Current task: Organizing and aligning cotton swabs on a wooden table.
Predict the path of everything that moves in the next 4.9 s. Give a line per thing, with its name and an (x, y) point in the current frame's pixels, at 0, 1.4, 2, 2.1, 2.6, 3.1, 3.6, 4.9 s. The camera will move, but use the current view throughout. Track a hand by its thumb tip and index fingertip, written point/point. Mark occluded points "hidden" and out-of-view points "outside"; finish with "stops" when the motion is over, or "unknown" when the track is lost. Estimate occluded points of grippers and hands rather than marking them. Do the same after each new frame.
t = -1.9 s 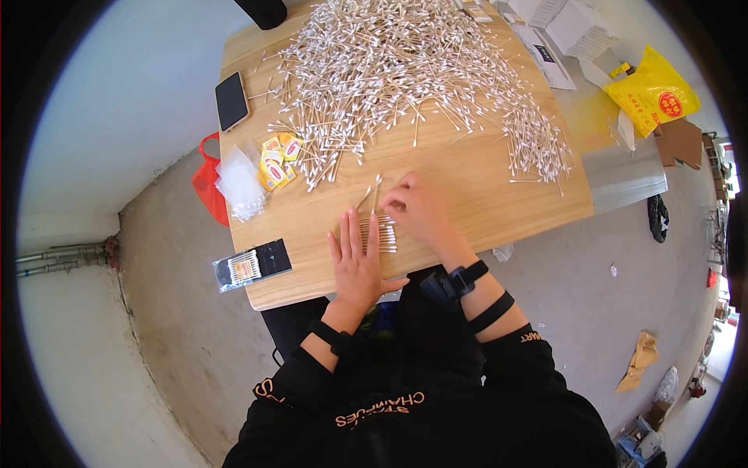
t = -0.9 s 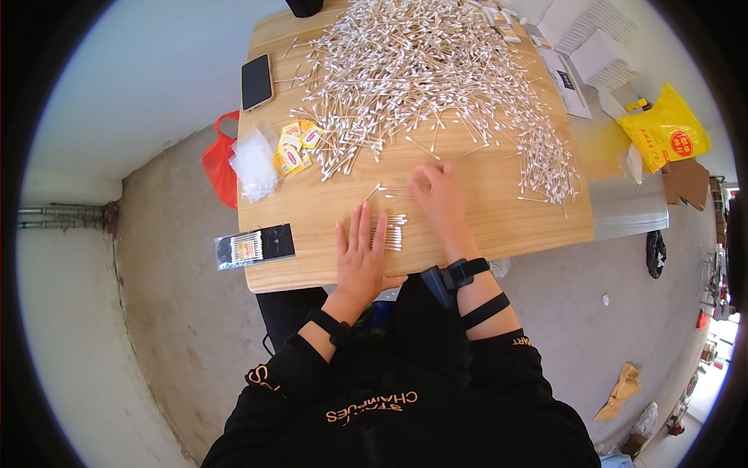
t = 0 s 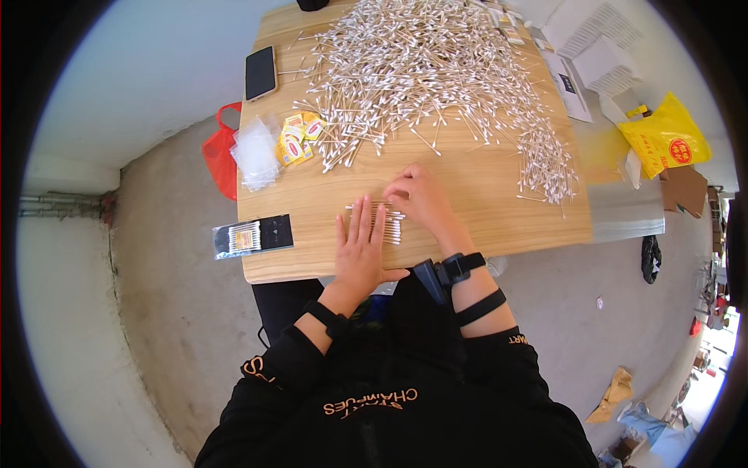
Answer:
row of cotton swabs: (383, 226) (379, 212) (379, 212) (379, 212) (381, 215) (381, 220) (386, 226) (294, 227)
left hand: (405, 274)/(380, 205) (398, 264)/(367, 199) (398, 261)/(363, 189) (396, 261)/(354, 193) (413, 266)/(375, 203) (408, 270)/(375, 204) (408, 274)/(374, 207) (325, 260)/(285, 213)
right hand: (394, 190)/(390, 186) (399, 199)/(401, 176) (410, 188)/(402, 168) (432, 192)/(421, 171) (446, 193)/(432, 177) (409, 188)/(414, 176) (403, 191)/(413, 179) (294, 204)/(284, 176)

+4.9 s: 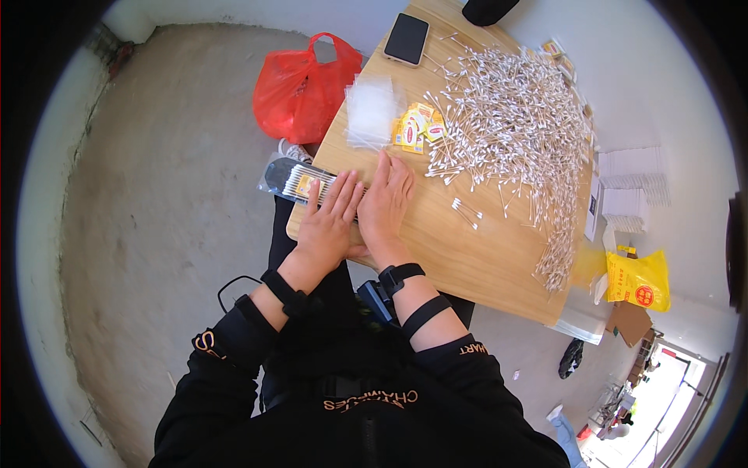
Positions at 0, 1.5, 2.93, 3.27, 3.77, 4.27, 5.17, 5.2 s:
row of cotton swabs: (359, 201) (326, 191) hidden hidden hidden hidden hidden hidden
left hand: (367, 248)/(359, 183) (292, 158)/(295, 162) (236, 194)/(233, 213) (260, 185)/(256, 207) (267, 191)/(266, 211) (444, 252)/(459, 215) (433, 268)/(436, 215) (437, 267)/(440, 214)
right hand: (370, 180)/(384, 150) (347, 164)/(355, 141) (572, 374)/(563, 370) (582, 364)/(573, 350) (584, 367)/(568, 355) (492, 221)/(489, 214) (466, 209)/(467, 204) (472, 216)/(472, 212)

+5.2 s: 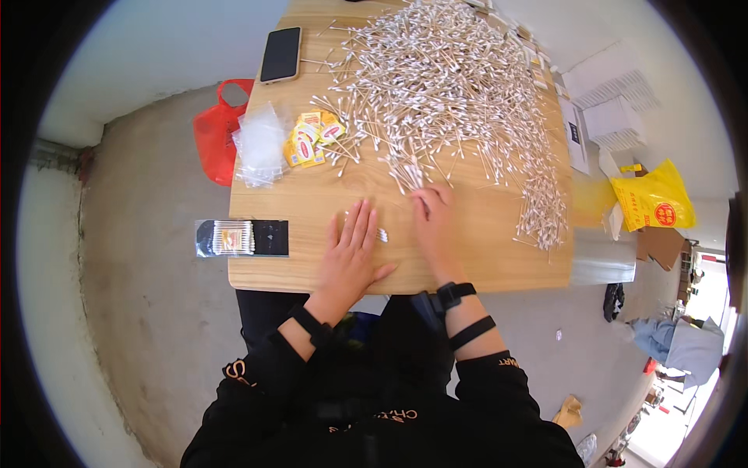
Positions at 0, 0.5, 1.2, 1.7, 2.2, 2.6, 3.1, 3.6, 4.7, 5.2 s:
row of cotton swabs: hidden (390, 227) (386, 248) (396, 224) (388, 233) (389, 234) (390, 219) (392, 220) (388, 235) (384, 240)
left hand: (393, 266)/(372, 211) (414, 278)/(404, 227) (413, 290)/(400, 230) (423, 255)/(401, 198) (412, 277)/(391, 208) (397, 287)/(388, 211) (401, 263)/(390, 183) (398, 273)/(386, 200) (393, 265)/(393, 217) (399, 282)/(379, 220)
right hand: (414, 199)/(412, 194) (415, 229)/(410, 225) (386, 213)/(382, 209) (419, 225)/(419, 212) (424, 223)/(425, 209) (434, 216)/(436, 204) (431, 215)/(431, 205) (434, 214)/(436, 201) (409, 235)/(404, 226) (425, 228)/(427, 226)

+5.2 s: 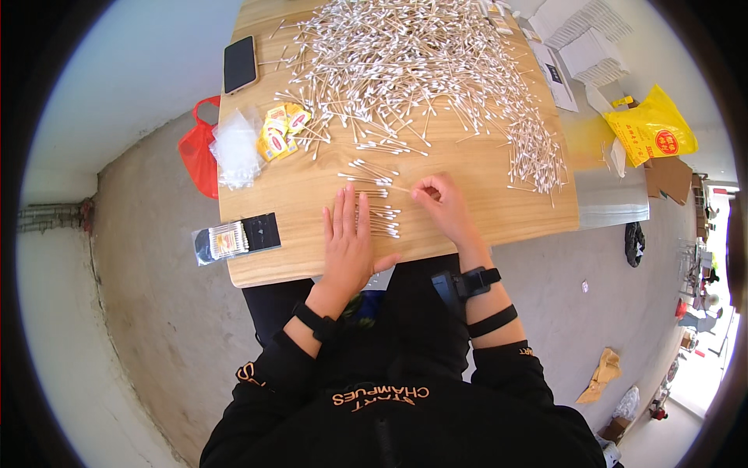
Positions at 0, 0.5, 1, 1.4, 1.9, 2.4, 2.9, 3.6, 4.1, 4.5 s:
left hand: (398, 254)/(364, 195) (403, 255)/(369, 193) (394, 252)/(366, 175) (393, 253)/(365, 174) (394, 255)/(366, 181) unknown
right hand: (413, 194)/(415, 192) (391, 178)/(382, 175) (422, 187)/(411, 177) (404, 228)/(408, 213) (396, 235)/(397, 231) (393, 211)/(397, 204) (386, 199)/(389, 193) (384, 190)/(388, 188) (385, 198)/(390, 195) (396, 179)/(398, 173)

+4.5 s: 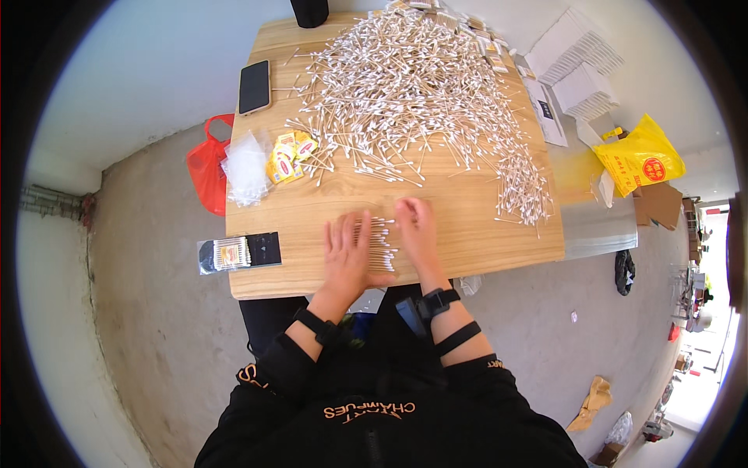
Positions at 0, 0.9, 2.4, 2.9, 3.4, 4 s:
row of cotton swabs: (374, 243) (363, 233) (355, 236) stops
left hand: (391, 286)/(364, 215) (373, 274)/(332, 216) (366, 286)/(319, 216) (357, 275)/(317, 216) unknown
right hand: (392, 210)/(394, 205) (403, 215)/(402, 195) (384, 215)/(378, 196) (409, 223)/(399, 203) (385, 219)/(378, 198) (387, 213)/(385, 196)

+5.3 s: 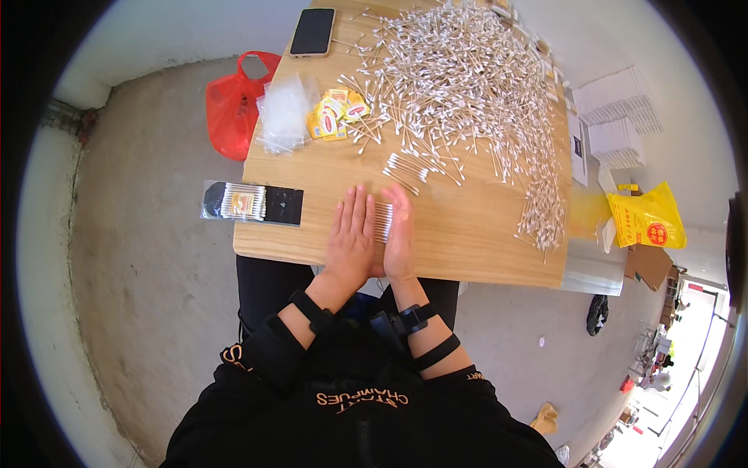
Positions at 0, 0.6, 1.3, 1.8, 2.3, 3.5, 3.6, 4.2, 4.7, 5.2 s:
row of cotton swabs: (376, 222) (370, 219) (359, 219) (312, 198) (289, 205) (248, 203) (247, 203) hidden hidden hidden
small bunch of cotton swabs: (406, 172) (406, 172) (406, 172) (406, 172) (406, 172) (406, 172) (406, 172) (411, 177) (414, 215) (427, 222)
left hand: (372, 242)/(367, 196) (385, 267)/(365, 196) (360, 231)/(351, 187) (314, 217)/(303, 176) (229, 185)/(217, 185) (232, 182)/(237, 186) (231, 183)/(235, 186) (395, 220)/(396, 163) (414, 243)/(406, 193) (429, 253)/(423, 199)
right hand: (403, 210)/(393, 186) (384, 205)/(386, 201) (366, 206)/(369, 184) (322, 182)/(329, 155) (307, 180)/(303, 156) (257, 183)/(272, 162) (258, 183)/(272, 162) (451, 201)/(470, 191) (444, 189)/(447, 183) (429, 197)/(427, 192)

